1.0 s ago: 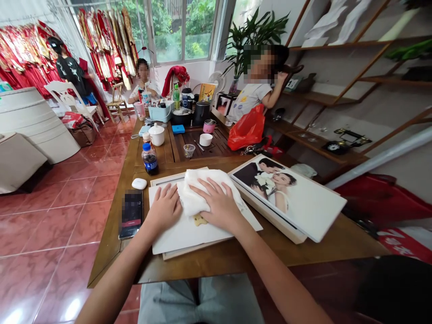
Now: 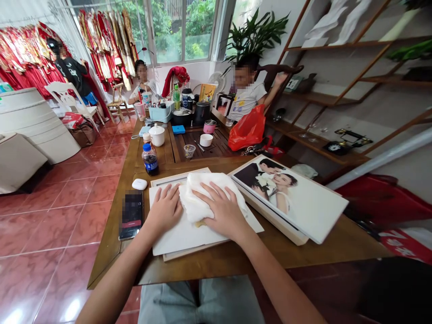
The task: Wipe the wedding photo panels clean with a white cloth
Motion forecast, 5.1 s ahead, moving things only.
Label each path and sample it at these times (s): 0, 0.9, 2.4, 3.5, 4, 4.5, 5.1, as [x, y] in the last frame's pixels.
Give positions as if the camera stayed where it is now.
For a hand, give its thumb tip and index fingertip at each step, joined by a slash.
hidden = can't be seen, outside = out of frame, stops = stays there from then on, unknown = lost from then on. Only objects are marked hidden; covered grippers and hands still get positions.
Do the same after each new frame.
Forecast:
white cloth: [211, 195] [215, 202] [247, 224] [242, 221] [208, 186] [216, 205] [205, 185]
right hand: [204, 215]/[192, 193] [212, 224]/[195, 200] [246, 246]/[226, 220] [238, 240]/[217, 215] [201, 203]/[190, 185] [215, 232]/[194, 208] [198, 203]/[187, 183]

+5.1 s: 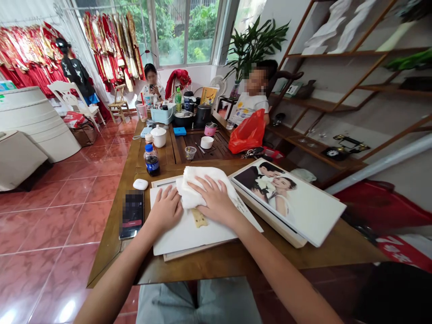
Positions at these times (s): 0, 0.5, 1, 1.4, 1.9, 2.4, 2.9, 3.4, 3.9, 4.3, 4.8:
white cloth: [206, 186] [221, 217] [207, 186] [222, 217] [208, 189] [223, 210] [222, 188] [233, 205] [227, 191] [239, 206] [234, 191]
right hand: [199, 204]/[188, 184] [218, 238]/[200, 213] [198, 204]/[189, 184] [220, 237]/[200, 212] [202, 206]/[191, 185] [222, 231]/[202, 206] [212, 206]/[201, 186] [227, 224]/[210, 201] [217, 210]/[207, 189] [231, 225]/[214, 201] [221, 209]/[213, 187]

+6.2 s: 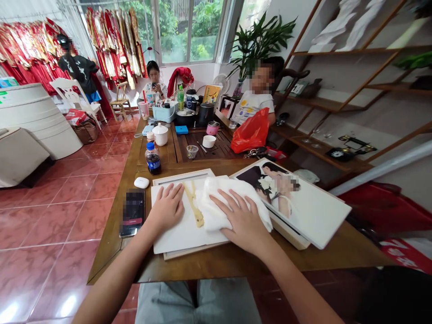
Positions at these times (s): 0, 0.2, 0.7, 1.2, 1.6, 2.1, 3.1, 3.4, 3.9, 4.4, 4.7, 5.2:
white cloth: [234, 203] [222, 187] [220, 212] [211, 190] [227, 222] [210, 194] [196, 203] [194, 227] [193, 225] [200, 224] [192, 238] [206, 227]
right hand: [224, 221]/[210, 197] [211, 203]/[203, 183] [216, 235]/[198, 210] [202, 209]/[190, 187] [227, 246]/[201, 216] [211, 216]/[192, 195] [205, 224]/[180, 213] [203, 247]/[174, 237] [198, 249]/[170, 236] [200, 249]/[175, 233] [195, 263]/[169, 245] [207, 254]/[181, 237]

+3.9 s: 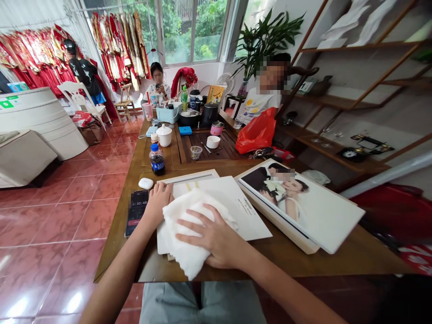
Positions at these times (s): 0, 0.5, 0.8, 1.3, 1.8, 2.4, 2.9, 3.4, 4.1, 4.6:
white cloth: [197, 227] [204, 225] [196, 239] [210, 229] [250, 223] [253, 238] [230, 246] [225, 248] [266, 236] [197, 238]
right hand: [202, 251]/[175, 237] [205, 250]/[179, 234] [199, 264]/[174, 246] [212, 256]/[185, 239] [250, 247]/[223, 224] [251, 265]/[226, 238] [231, 277]/[205, 246] [218, 281]/[196, 248] [260, 262]/[235, 234] [193, 267]/[174, 242]

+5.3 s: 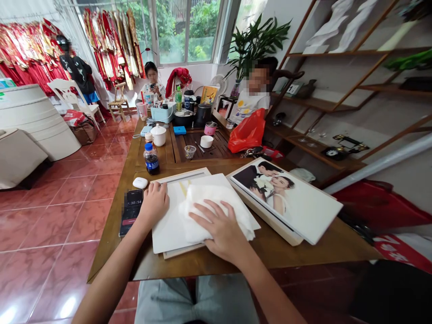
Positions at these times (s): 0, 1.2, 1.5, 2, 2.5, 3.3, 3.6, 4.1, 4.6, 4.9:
white cloth: [216, 212] [206, 199] [229, 192] [194, 192] [224, 184] [222, 174] [274, 165] [293, 187] stops
left hand: [164, 193]/[166, 186] [164, 193]/[167, 186] [164, 194]/[167, 187] [166, 195]/[167, 186] [164, 193]/[166, 185] [163, 194]/[166, 185] [165, 194]/[171, 186] [156, 223]/[172, 210] [159, 221]/[175, 210] [157, 218]/[175, 208]
right hand: [208, 235]/[188, 215] [200, 220]/[183, 208] [221, 210]/[205, 197] [187, 211]/[173, 201] [212, 197]/[201, 186] [228, 190]/[215, 172] [271, 180]/[258, 163] [256, 200]/[238, 184] [239, 203]/[218, 202] [239, 203]/[221, 202]

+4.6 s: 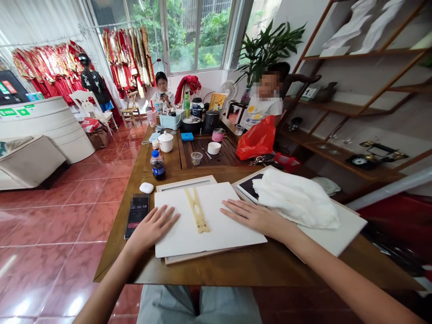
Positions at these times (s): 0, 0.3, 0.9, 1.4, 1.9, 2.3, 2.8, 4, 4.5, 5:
white cloth: [294, 197] [294, 197] [294, 197] [294, 197] [294, 197] [294, 197] [294, 197] [294, 197] [294, 197] [332, 204]
dark wedding photo panel with white back and stand: [206, 219] [206, 217] [214, 175] [200, 202] [202, 201] [200, 210] [203, 214] [198, 211] stops
white wedding photo panel with couple portrait: [304, 216] [304, 216] [304, 216] [304, 216] [304, 216] [304, 216] [304, 216] [300, 209] [296, 210] [291, 208]
left hand: [163, 225]/[179, 216] [161, 223]/[179, 214] [148, 186]/[142, 162] [159, 200]/[158, 195] [159, 201]/[159, 196] [163, 211]/[160, 204] [167, 215]/[165, 213] [230, 180]/[234, 180] [247, 179]/[243, 179] [272, 184]/[267, 180]
right hand: [246, 213]/[222, 210] [246, 213]/[225, 210] [265, 181]/[261, 165] [225, 183]/[222, 185] [227, 180]/[227, 185] [223, 187]/[222, 191] [223, 192]/[224, 193] unknown

